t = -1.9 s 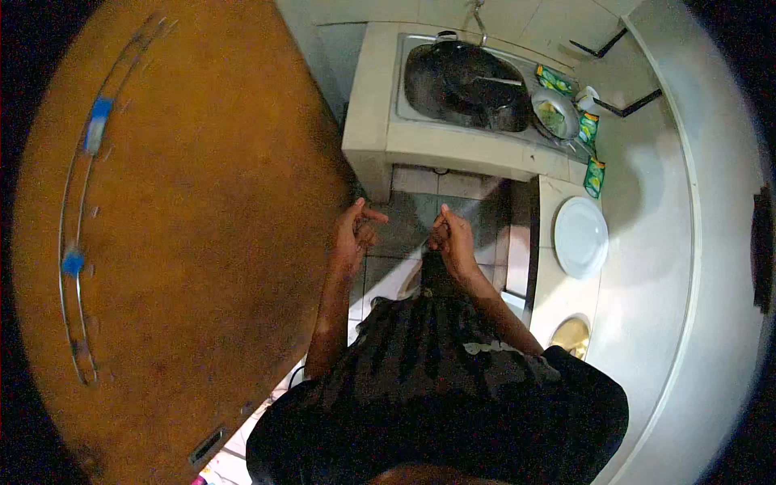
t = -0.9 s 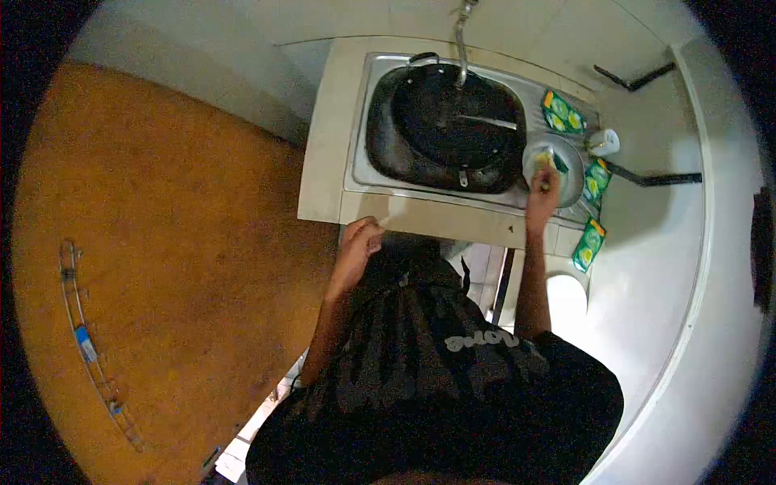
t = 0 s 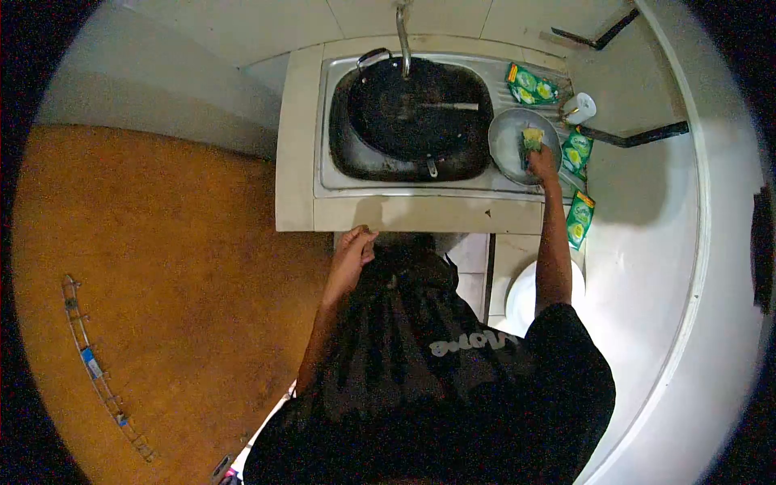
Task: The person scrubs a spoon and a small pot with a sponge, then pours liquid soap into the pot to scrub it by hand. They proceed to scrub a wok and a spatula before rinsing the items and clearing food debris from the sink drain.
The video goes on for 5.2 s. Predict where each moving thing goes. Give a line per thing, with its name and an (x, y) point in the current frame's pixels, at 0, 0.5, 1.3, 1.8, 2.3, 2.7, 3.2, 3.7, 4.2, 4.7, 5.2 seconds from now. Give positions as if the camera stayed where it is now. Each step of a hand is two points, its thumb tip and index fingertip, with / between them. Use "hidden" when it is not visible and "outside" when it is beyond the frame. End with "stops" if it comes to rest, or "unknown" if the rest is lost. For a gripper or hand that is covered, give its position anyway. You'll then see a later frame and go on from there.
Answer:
yellow sponge: (531, 142) (561, 145) (516, 142) (545, 143) (484, 106) (480, 101) (473, 99) (467, 101) (441, 100) (428, 87) (430, 89)
green scouring pad: (524, 155) (524, 155) (524, 155) (524, 155) (466, 93) (466, 110) (457, 98) (452, 108) (439, 113) (426, 95) (426, 102)
metal spoon: hidden hidden hidden hidden hidden (411, 111) (362, 94) outside outside outside outside
left hand: (375, 227)/(366, 241) (421, 217)/(409, 230) (423, 191)/(412, 204) (448, 168)/(440, 177) (466, 124)/(457, 99) (396, 127)/(395, 125) (365, 112)/(369, 130) outside outside outside outside
right hand: (524, 148)/(529, 142) (549, 136)/(547, 145) (517, 151)/(530, 133) (530, 149)/(544, 139) (464, 114)/(472, 111) (463, 102)/(469, 103) (455, 107)/(459, 102) (452, 99)/(454, 102) (428, 101)/(430, 104) (418, 91)/(420, 88) (421, 90)/(420, 92)

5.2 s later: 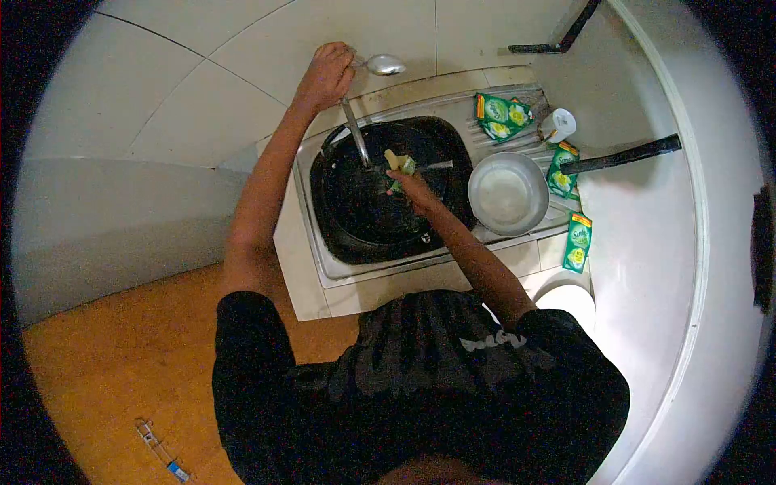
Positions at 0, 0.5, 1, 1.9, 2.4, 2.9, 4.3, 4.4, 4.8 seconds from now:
yellow sponge: (399, 162) (388, 158) (400, 161) (557, 215) (579, 230) hidden (558, 205) stops
green scouring pad: (398, 183) (390, 181) (408, 172) (539, 216) (594, 240) (568, 224) stops
metal spoon: (377, 64) (385, 36) (388, 33) (514, 220) (535, 240) (525, 244) stops
small silver pot: (508, 194) (508, 194) (508, 194) (508, 194) (508, 194) (512, 192) (423, 154) (426, 155) (449, 166)
left hand: (354, 63)/(352, 50) (371, 48)/(357, 48) (381, 49)/(355, 48) (495, 224)/(495, 240) (523, 252)/(525, 244) (504, 223)/(505, 210) (405, 162)/(401, 167) (408, 156)/(406, 159) (409, 151)/(411, 155)
right hand: (390, 166)/(391, 164) (382, 163)/(382, 160) (404, 146)/(397, 151) (544, 203)/(548, 196) (567, 224)/(588, 214) (537, 199)/(544, 187) (468, 169)/(473, 172) (468, 165)/(474, 170) (499, 187)/(516, 168)

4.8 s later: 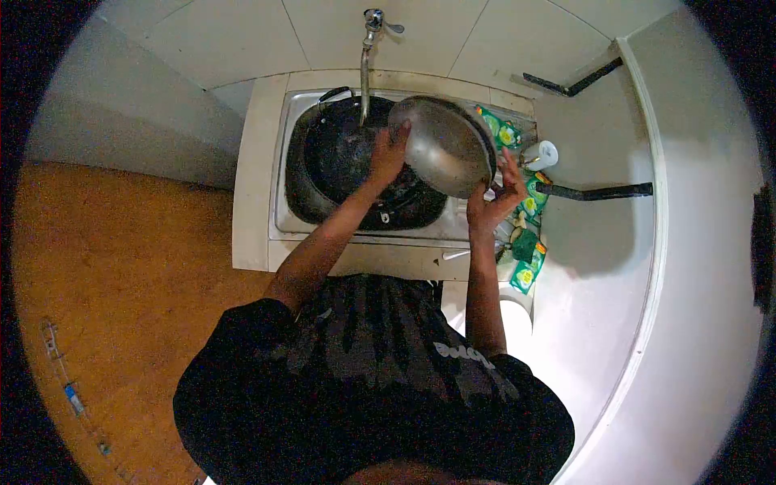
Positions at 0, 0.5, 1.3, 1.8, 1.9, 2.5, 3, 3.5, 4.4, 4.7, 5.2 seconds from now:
small silver pot: (443, 145) (408, 155) (358, 133) (372, 139) (374, 142) (367, 138) (360, 137) (352, 126) (353, 134) (371, 147) (407, 127)
left hand: (408, 123)/(405, 131) (376, 151)/(374, 139) (383, 165)/(369, 132) (329, 146)/(322, 130) (341, 161)/(347, 147) (340, 164)/(334, 138) (328, 159)/(331, 137) (319, 146)/(322, 127) (346, 162)/(346, 151) (333, 143)/(328, 122) (311, 166)/(295, 152)
right hand: (484, 176)/(508, 161) (434, 167)/(441, 153) (393, 144)/(402, 132) (411, 147)/(420, 130) (414, 144)/(423, 125) (353, 154)/(358, 125) (347, 146)/(350, 115) (388, 140)/(409, 119) (384, 151)/(390, 142) (407, 162)/(421, 141) (443, 154)/(439, 125)

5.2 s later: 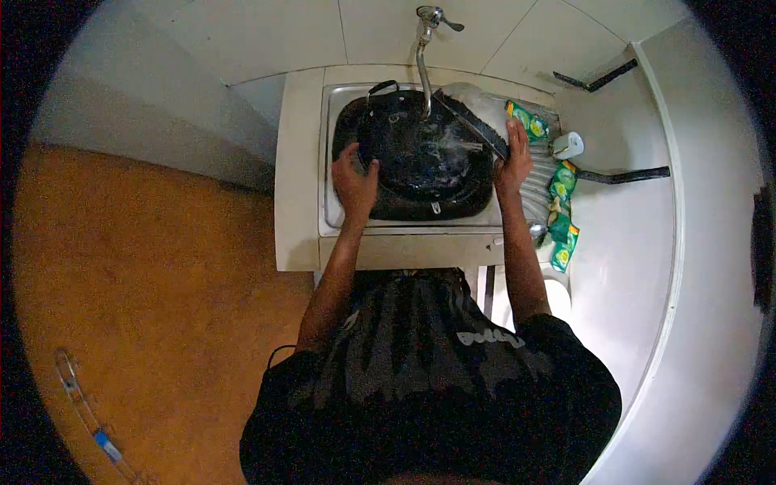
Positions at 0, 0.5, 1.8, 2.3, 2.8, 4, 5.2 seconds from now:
small silver pot: (475, 119) (541, 178) (535, 198) stops
black wok: (418, 145) (417, 141) (409, 165) (409, 176) (407, 173) (399, 170) (405, 167)
left hand: (372, 157)/(355, 142) (393, 177)/(394, 174) (392, 205)/(381, 195) (388, 215)/(380, 224) (395, 222)/(391, 235) stops
right hand: (507, 145)/(510, 118) (560, 207)/(572, 204) (544, 222)/(548, 217) (538, 230)/(551, 220) (461, 191)/(469, 170) (433, 185)/(434, 162) (430, 194)/(432, 170)

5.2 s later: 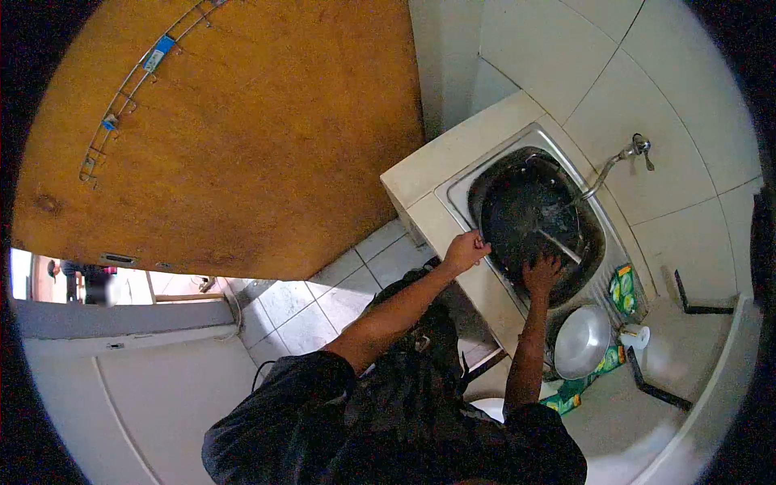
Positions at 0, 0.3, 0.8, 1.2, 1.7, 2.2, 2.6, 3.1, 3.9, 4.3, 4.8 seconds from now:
black wok: (529, 226) (528, 224) (527, 223) (530, 224) (529, 223) (528, 225) (527, 228) (529, 224) (535, 219) (548, 210) (544, 246)
slotted metal spatula: (552, 240) (552, 240) (552, 240) (552, 240) (537, 249) (549, 247) (567, 232) (571, 271) hidden hidden (597, 265)
left hand: (490, 244)/(478, 247) (490, 245)/(478, 246) (492, 245)/(478, 246) (490, 245)/(477, 244) (490, 239)/(478, 243) (492, 240)/(482, 251) (491, 236)/(481, 251) (491, 230)/(478, 241) (523, 220)/(505, 237) (551, 205)/(529, 212) (536, 162)/(511, 171)
right hand: (523, 262)/(540, 250) (523, 263)/(540, 250) (527, 258)/(544, 247) (533, 254)/(548, 241) (535, 258)/(537, 249) (553, 261)/(555, 259) (571, 254)/(574, 247) (569, 279)/(573, 281) (517, 275)/(536, 277) (539, 261)/(556, 278) (549, 303)/(556, 316)

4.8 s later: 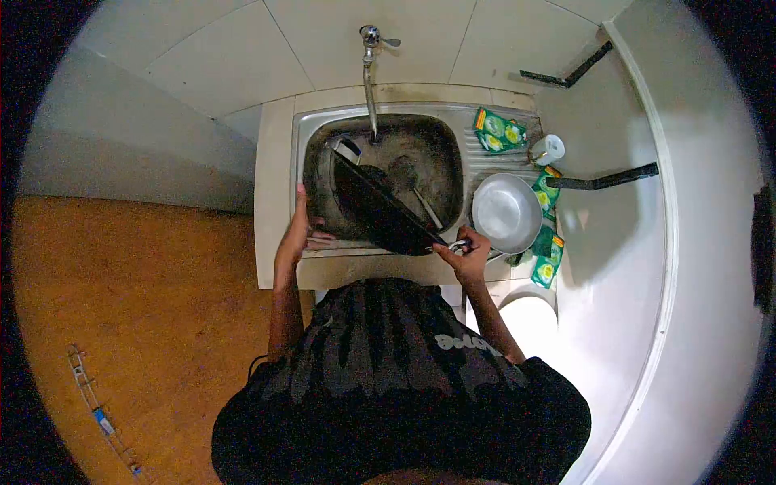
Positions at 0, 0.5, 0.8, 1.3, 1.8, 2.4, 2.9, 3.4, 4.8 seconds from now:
black wok: (386, 209) (460, 227) (475, 161) (473, 116) (495, 125) stops
slotted metal spatula: (417, 194) (417, 194) (417, 194) (417, 194) (417, 194) (417, 194) (484, 173) (494, 122) (494, 117)
left hand: (300, 183)/(305, 193) (367, 193)/(399, 201) (405, 178)/(406, 179) (439, 140)/(428, 134) (457, 137)/(444, 133) (410, 163)/(387, 156) (411, 165)/(397, 168) (409, 168)/(414, 172) (352, 200)/(342, 196)
right hand: (433, 244)/(453, 240) (550, 240)/(553, 244) (563, 164)/(561, 163) (528, 117)/(543, 115) (531, 119)/(554, 122) (482, 209)/(487, 195) (506, 205)/(510, 197) (499, 198)/(504, 195) (502, 150)/(508, 139)

